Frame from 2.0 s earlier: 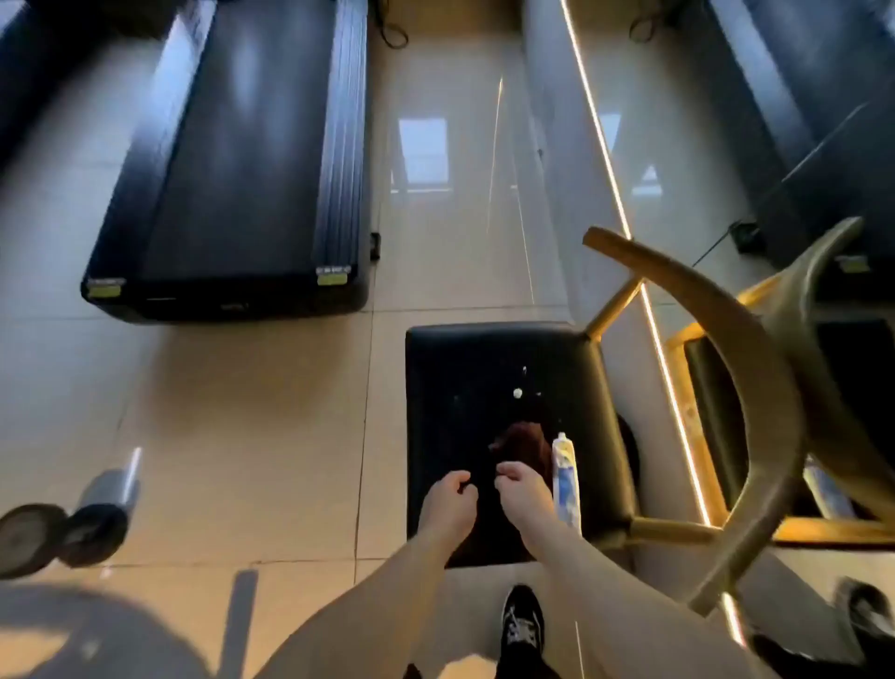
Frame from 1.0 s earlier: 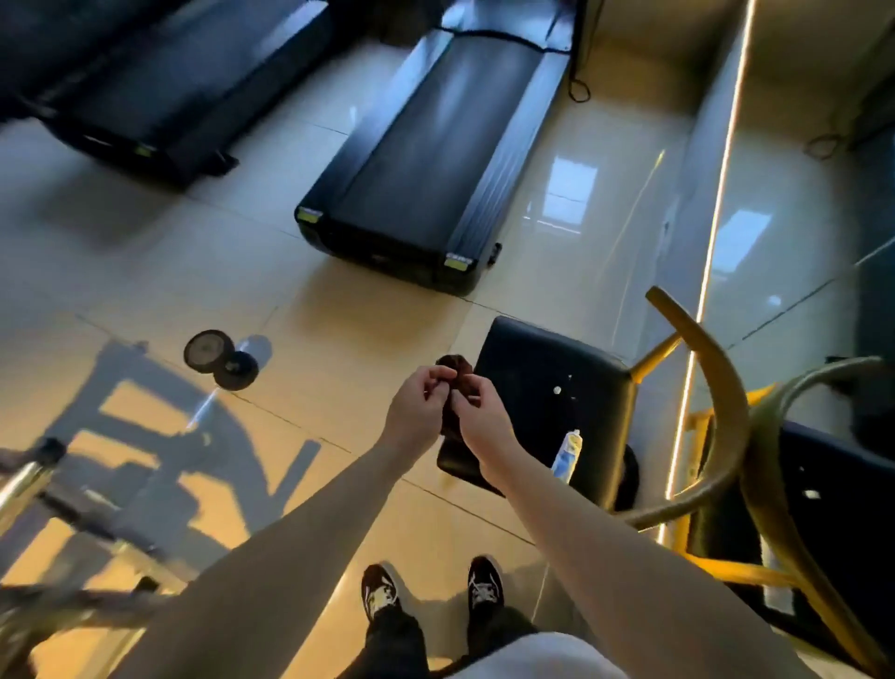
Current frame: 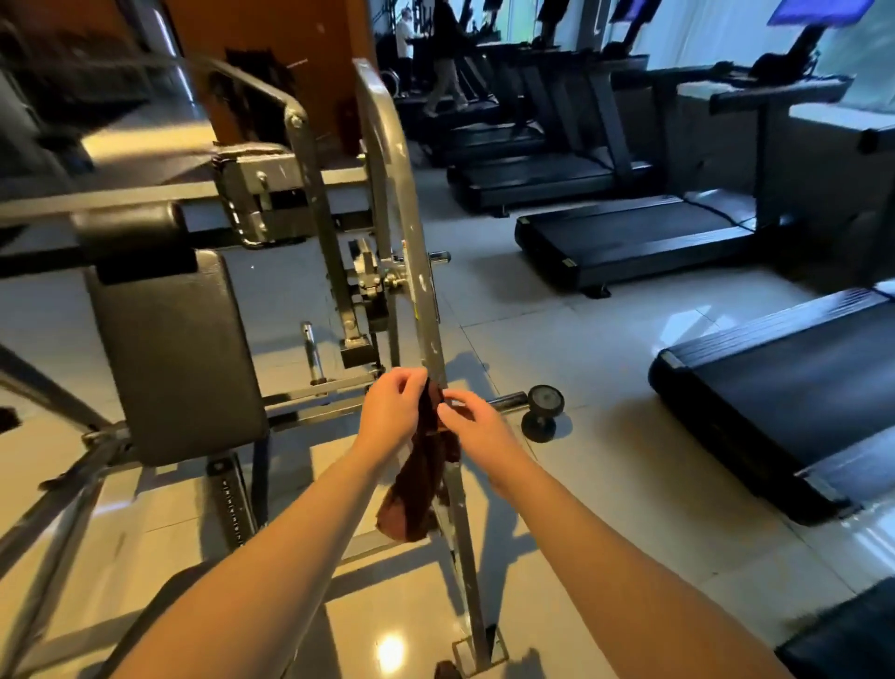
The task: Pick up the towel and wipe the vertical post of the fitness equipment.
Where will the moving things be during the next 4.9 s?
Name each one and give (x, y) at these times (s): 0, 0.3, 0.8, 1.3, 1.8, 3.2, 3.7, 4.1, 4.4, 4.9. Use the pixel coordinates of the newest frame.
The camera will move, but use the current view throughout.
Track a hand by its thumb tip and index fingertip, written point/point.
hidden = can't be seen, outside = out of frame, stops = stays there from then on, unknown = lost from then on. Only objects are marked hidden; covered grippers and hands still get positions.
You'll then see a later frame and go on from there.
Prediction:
reddish-brown towel: (421, 462) (371, 347) (267, 285) (286, 181) (290, 187) (299, 202) (266, 176) (269, 197) stops
left hand: (425, 366)/(429, 395) (356, 305)/(361, 303) (276, 252)/(284, 240) (280, 191)/(291, 182) (285, 194)/(302, 193) (290, 204)/(298, 197) (265, 200)/(267, 196) (260, 198)/(266, 196) stops
right hand: (440, 407)/(437, 395) (383, 329)/(373, 328) (284, 261)/(283, 241) (304, 170)/(301, 158) (304, 173)/(298, 160) (304, 184)/(297, 172) (283, 169)/(278, 152) (290, 179)/(282, 160) (281, 197)/(270, 180) (283, 186)/(275, 169)

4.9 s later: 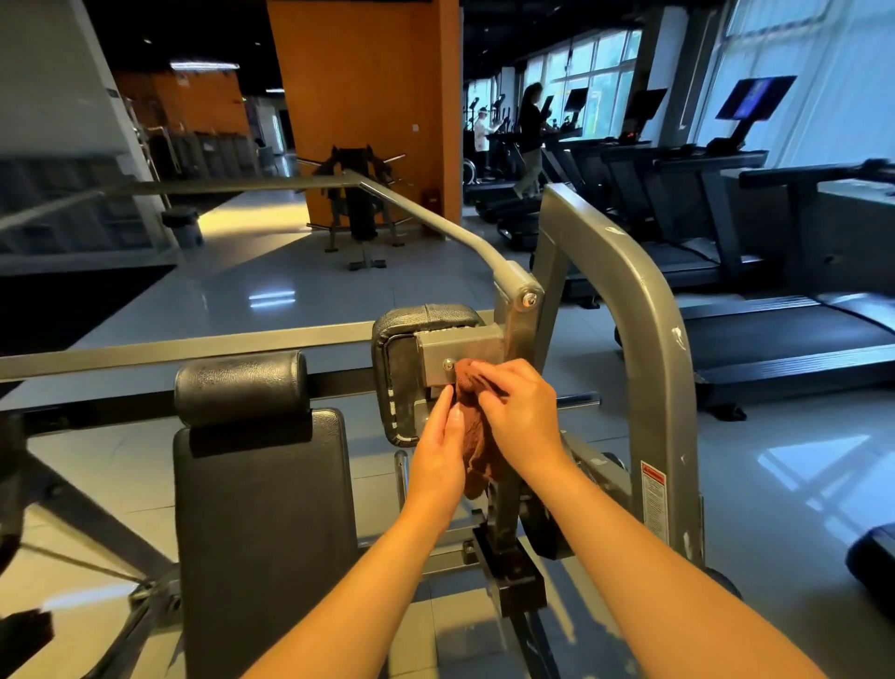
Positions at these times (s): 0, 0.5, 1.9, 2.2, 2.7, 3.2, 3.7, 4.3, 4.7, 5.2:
reddish-brown towel: (474, 420) (472, 434) (506, 445) (518, 439) (534, 474) (519, 466) (492, 402) (485, 413) (464, 424) (507, 474)
left hand: (460, 406)/(454, 381) (461, 439)/(453, 395) (490, 423)/(484, 409) (514, 423)/(503, 414) (520, 455)/(517, 453) (519, 444)/(518, 441) (449, 413)/(439, 386) (446, 413)/(442, 392) (438, 434)/(438, 410) (480, 453)/(484, 439)
right hand: (489, 382)/(478, 356) (484, 416)/(467, 381) (529, 436)/(523, 408) (545, 427)/(535, 412) (548, 432)/(536, 411) (529, 440)/(527, 420) (507, 389)/(501, 360) (499, 401)/(492, 372) (479, 421)/(466, 396) (531, 485)/(508, 468)

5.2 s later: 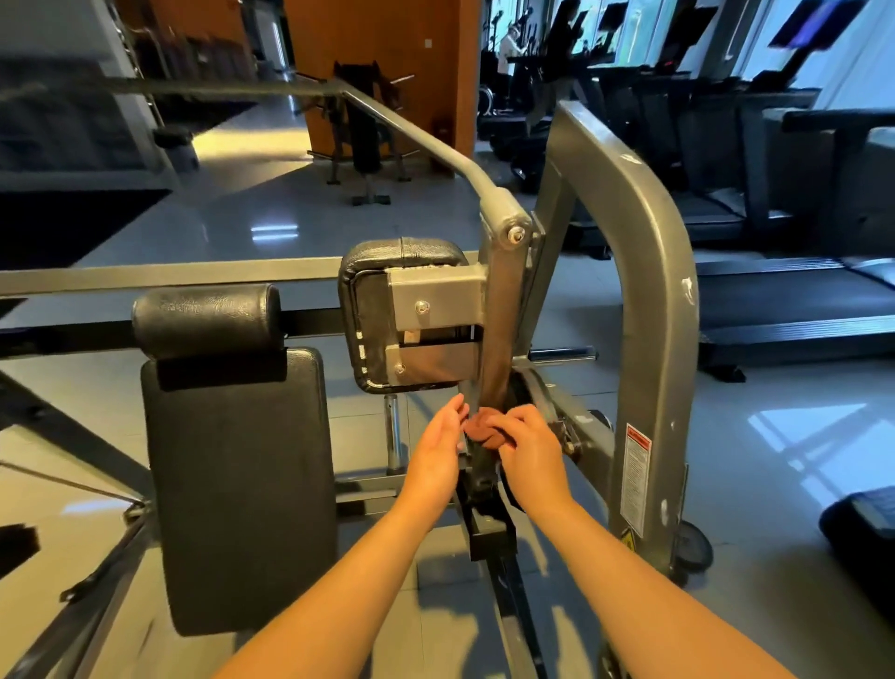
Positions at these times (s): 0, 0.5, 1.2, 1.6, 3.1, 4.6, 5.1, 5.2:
reddish-brown towel: (484, 428) (487, 420) (440, 386) (470, 405) (510, 669) outside outside outside
left hand: (454, 407)/(461, 392) (463, 399)/(472, 384) (436, 389)/(429, 360) (463, 405)/(465, 377) (491, 615)/(491, 598) outside/(525, 675) outside outside/(522, 662)
right hand: (508, 442)/(485, 423) (508, 433)/(490, 410) (516, 406)/(507, 368) (511, 416)/(501, 383) (527, 641)/(513, 626) outside outside outside

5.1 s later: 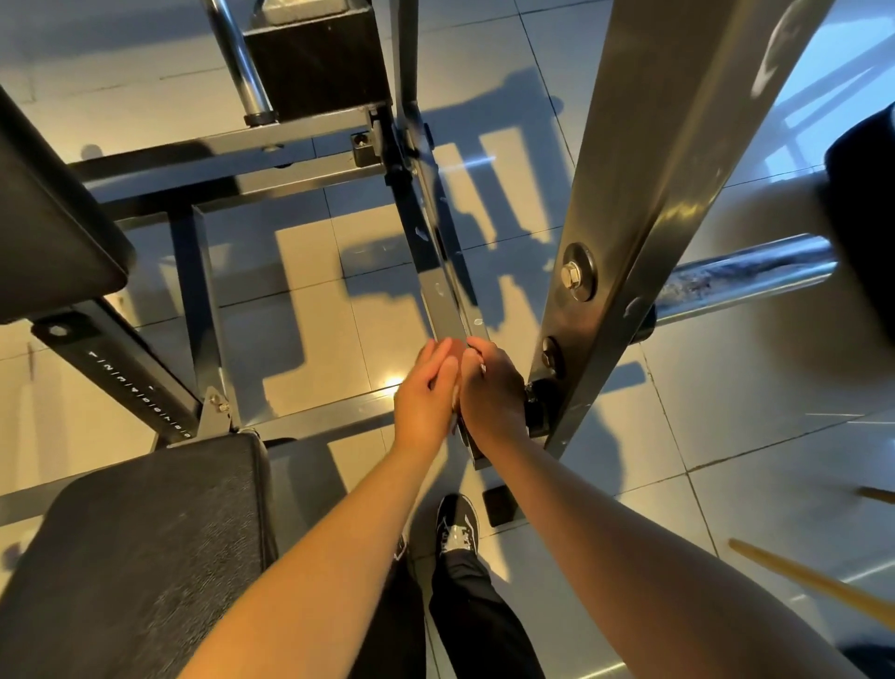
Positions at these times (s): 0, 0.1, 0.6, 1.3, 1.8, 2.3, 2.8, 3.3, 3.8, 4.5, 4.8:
reddish-brown towel: (457, 364) (460, 348) (451, 316) (441, 285) (437, 293) (391, 325) (376, 326) (407, 304) (409, 239) (402, 212) (407, 246)
left hand: (455, 357)/(449, 337) (445, 334)/(442, 314) (446, 311)/(441, 288) (437, 272)/(445, 266) (431, 281)/(435, 266) (365, 284)/(390, 298) (369, 308)/(364, 281) (415, 292)/(412, 279) (430, 255)/(429, 236) (420, 225)/(422, 213) (434, 272)/(441, 254)
right hand: (468, 352)/(460, 354) (479, 345)/(466, 357) (461, 308)/(446, 315) (458, 293)/(448, 298) (444, 297)/(446, 289) (388, 325)/(411, 294) (398, 305)/(385, 291) (422, 268)/(415, 266) (438, 247)/(430, 242) (443, 245)/(428, 260) (449, 254)/(434, 259)

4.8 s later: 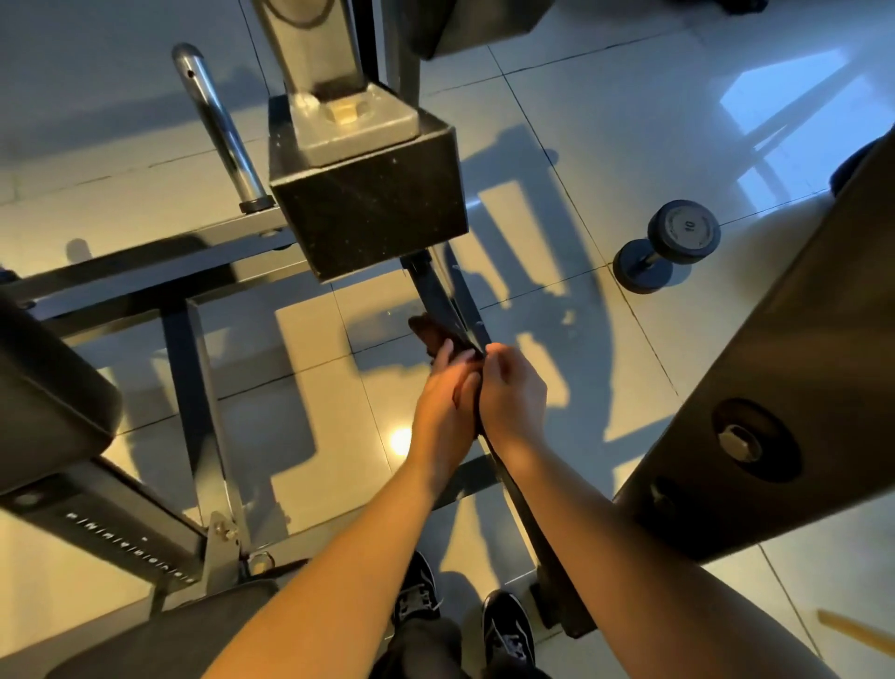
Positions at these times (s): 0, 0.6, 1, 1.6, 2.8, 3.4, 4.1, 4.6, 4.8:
reddish-brown towel: (442, 344) (448, 318) (422, 279) (431, 310) (435, 313) (436, 304) (475, 400) (515, 482) (518, 510)
left hand: (477, 373)/(481, 349) (486, 368)/(499, 352) (448, 303)/(447, 290) (451, 324)/(450, 307) (428, 301)/(426, 285) (433, 299)/(434, 287) (484, 404)/(492, 397) (528, 491)/(550, 499) (545, 524)/(568, 519)
right hand: (496, 353)/(478, 359) (504, 345)/(485, 352) (474, 322)/(463, 346) (475, 347)/(463, 349) (457, 321)/(446, 336) (455, 317)/(446, 329) (504, 416)/(488, 411) (556, 497)/(534, 495) (559, 522)/(543, 535)

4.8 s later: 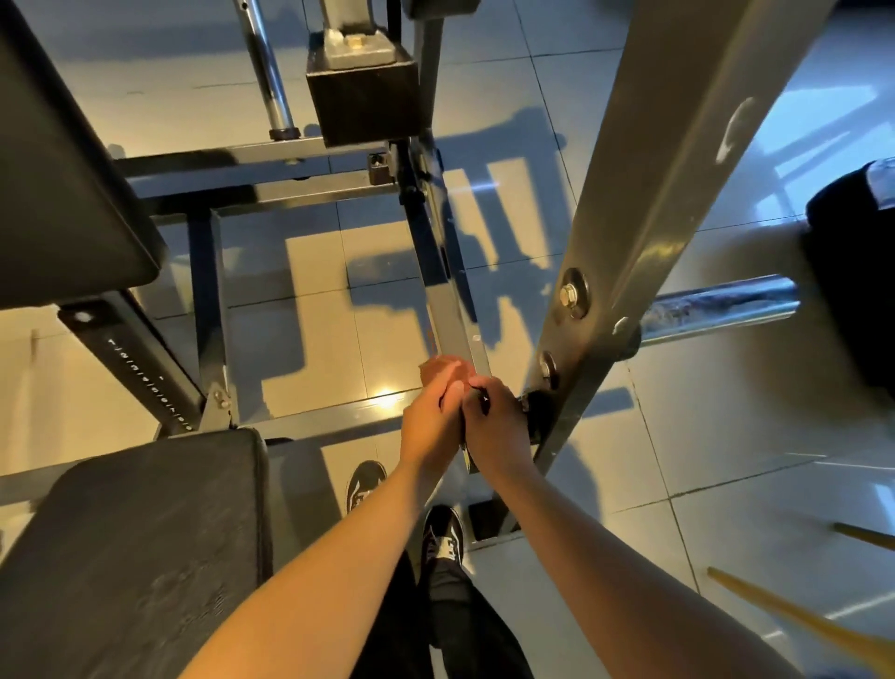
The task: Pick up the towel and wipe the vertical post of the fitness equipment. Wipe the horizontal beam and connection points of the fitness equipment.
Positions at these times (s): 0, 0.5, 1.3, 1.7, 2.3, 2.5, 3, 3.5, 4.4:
reddish-brown towel: (446, 372) (416, 507) (419, 573) (509, 612) (791, 605) outside hidden hidden hidden
left hand: (463, 384)/(480, 384) (407, 484)/(412, 465) (394, 553)/(407, 549) (471, 591)/(483, 568) (751, 603)/(738, 562) outside unknown
right hand: (474, 386)/(462, 395) (425, 510)/(412, 490) (420, 560)/(411, 549) (527, 596)/(513, 590) (806, 603)/(754, 540) outside unknown

